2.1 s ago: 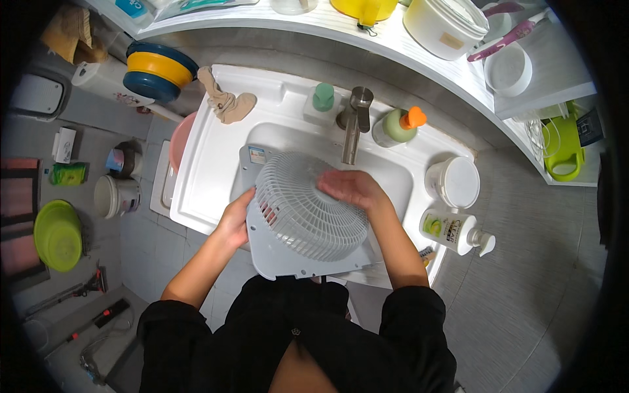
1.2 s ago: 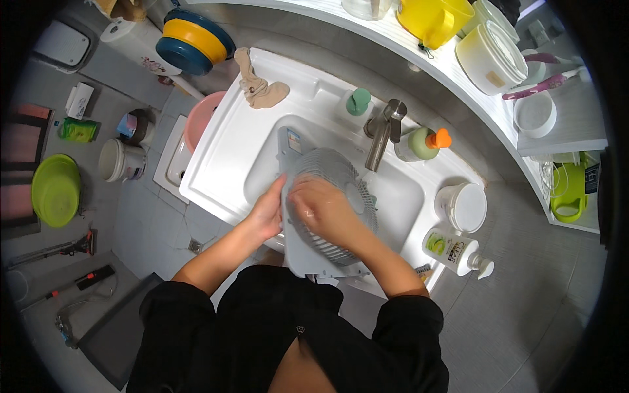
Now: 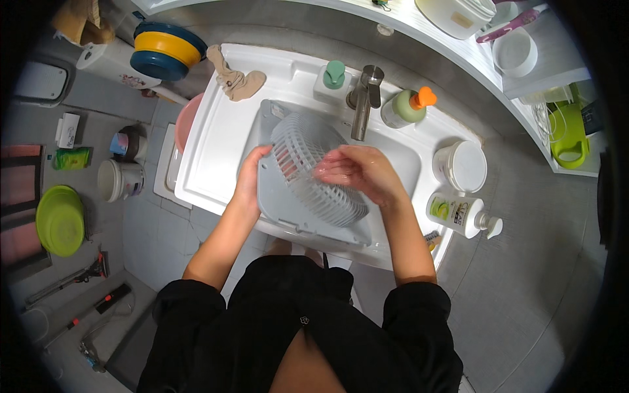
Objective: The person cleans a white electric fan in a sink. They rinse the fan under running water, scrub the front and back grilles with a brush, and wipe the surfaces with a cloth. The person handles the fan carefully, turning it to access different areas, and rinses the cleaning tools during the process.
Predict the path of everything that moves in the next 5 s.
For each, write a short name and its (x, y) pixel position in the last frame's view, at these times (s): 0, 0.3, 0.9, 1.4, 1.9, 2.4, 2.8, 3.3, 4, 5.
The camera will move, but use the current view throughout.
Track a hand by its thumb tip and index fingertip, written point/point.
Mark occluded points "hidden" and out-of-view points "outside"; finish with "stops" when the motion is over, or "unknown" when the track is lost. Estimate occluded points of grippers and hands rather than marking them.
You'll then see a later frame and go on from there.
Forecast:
gray plastic fan grille: (311, 175) (316, 170) (313, 169) (323, 171) (327, 175) (251, 166) (230, 126) (262, 154) (210, 130) (154, 139)
left hand: (267, 147)/(287, 148) (259, 149)/(279, 150) (262, 146)/(280, 145) (248, 144)/(262, 143) (275, 165)/(276, 134) (157, 185)/(148, 187) (169, 131)/(170, 138) (221, 130)/(223, 137) (149, 129)/(153, 134) (84, 178)/(86, 178)
right hand: (344, 149)/(329, 162) (363, 137)/(351, 135) (355, 161)/(338, 173) (393, 212)/(390, 197) (393, 172)/(388, 163) (387, 139)/(374, 139) (354, 136)/(345, 132) (269, 90)/(249, 93) (346, 145)/(340, 141) (345, 186)/(348, 169)

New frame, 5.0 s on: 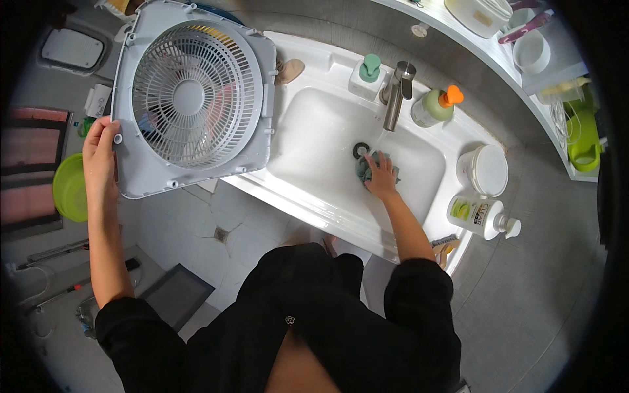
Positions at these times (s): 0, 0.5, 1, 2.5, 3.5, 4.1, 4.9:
gray plastic fan grille: (193, 98) (187, 106) (189, 108) (235, 126) (242, 109) (227, 117) (241, 103)
green cleaning cloth: (374, 169) (329, 167) (295, 180) (385, 168) (380, 171) (382, 164) (349, 164)
left hand: (116, 123)/(118, 123) (116, 125)/(120, 123) (118, 119)/(121, 118) (147, 138)/(151, 134) (148, 161)/(152, 150) (146, 166)/(150, 157) (187, 184)/(185, 176)
right hand: (369, 181)/(373, 165) (325, 181)/(320, 173) (291, 206)/(296, 204) (381, 179)/(390, 164) (353, 143)/(356, 134) (369, 158)/(374, 153) (382, 130)/(363, 132)

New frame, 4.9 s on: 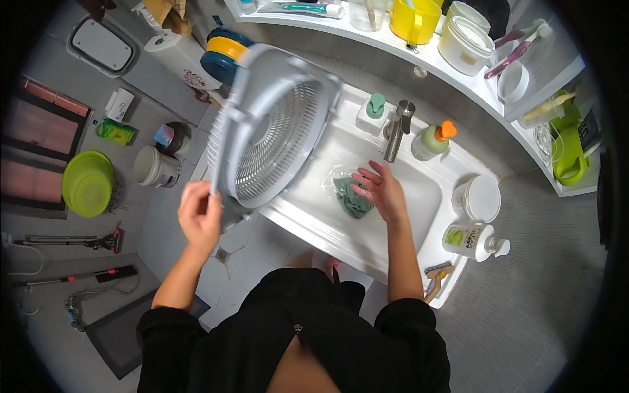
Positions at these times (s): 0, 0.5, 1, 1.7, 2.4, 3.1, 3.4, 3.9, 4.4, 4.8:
gray plastic fan grille: (267, 133) (285, 206) (280, 178) (282, 130) (274, 136) stops
green cleaning cloth: (353, 196) (353, 196) (353, 196) (353, 196) (354, 198) (372, 191) (358, 191) (377, 195) (385, 167) (381, 153)
left hand: (215, 195)/(214, 188) (239, 259)/(244, 255) (221, 189)/(225, 187) (225, 138)/(228, 136) (274, 180)/(277, 175) (346, 175)/(345, 169) (338, 188)/(339, 175) (349, 195)/(349, 194) (358, 150)/(363, 145) (371, 143)/(383, 130)
right hand: (384, 164)/(368, 166) (358, 214)/(352, 204) (342, 194)/(341, 177) (325, 154)/(327, 142) (374, 197)/(382, 187) (395, 201)/(405, 191) (371, 214)/(380, 197) (371, 208)/(372, 207) (402, 166)/(403, 167) (389, 156)/(397, 150)

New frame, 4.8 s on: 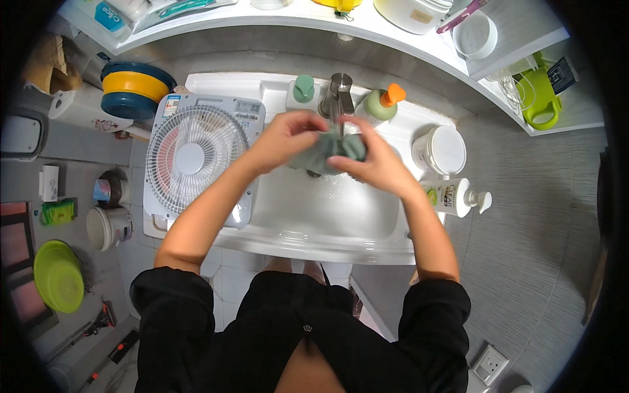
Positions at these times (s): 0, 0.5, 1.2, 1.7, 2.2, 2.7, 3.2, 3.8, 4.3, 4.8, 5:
green cleaning cloth: (329, 152) (326, 173) (297, 182) (318, 175) (321, 179) (328, 177) (321, 188) (332, 190) (341, 183) (332, 191) (354, 202)
left hand: (312, 140)/(321, 119) (293, 188)/(291, 167) (293, 167)/(305, 172) (299, 178)/(289, 170) (307, 167)/(313, 146) (324, 186)/(330, 159) (328, 179)/(325, 157) (323, 156)/(323, 156) (362, 145)/(368, 146) (342, 156)/(336, 157) (331, 130)/(349, 146)
right hand: (338, 149)/(344, 137) (354, 172)/(361, 163) (288, 202)/(289, 192) (335, 188)/(345, 167) (330, 186)/(330, 174) (338, 180)/(335, 158) (339, 197)/(331, 183) (340, 186)/(330, 181) (336, 175)/(329, 182) (327, 189)/(333, 185) (355, 181)/(345, 191)

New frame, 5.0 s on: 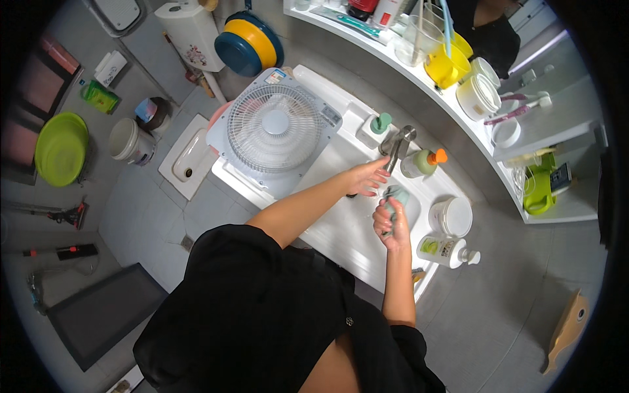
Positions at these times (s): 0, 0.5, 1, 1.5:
green cleaning cloth: (394, 203) (413, 204) (373, 207) (340, 200)
left hand: (390, 159)/(393, 180) (435, 181)/(443, 180) (377, 189)/(380, 188) (310, 157)/(315, 155)
right hand: (391, 200)/(381, 204) (404, 191)/(402, 197) (366, 210)/(372, 206) (332, 208)/(335, 202)

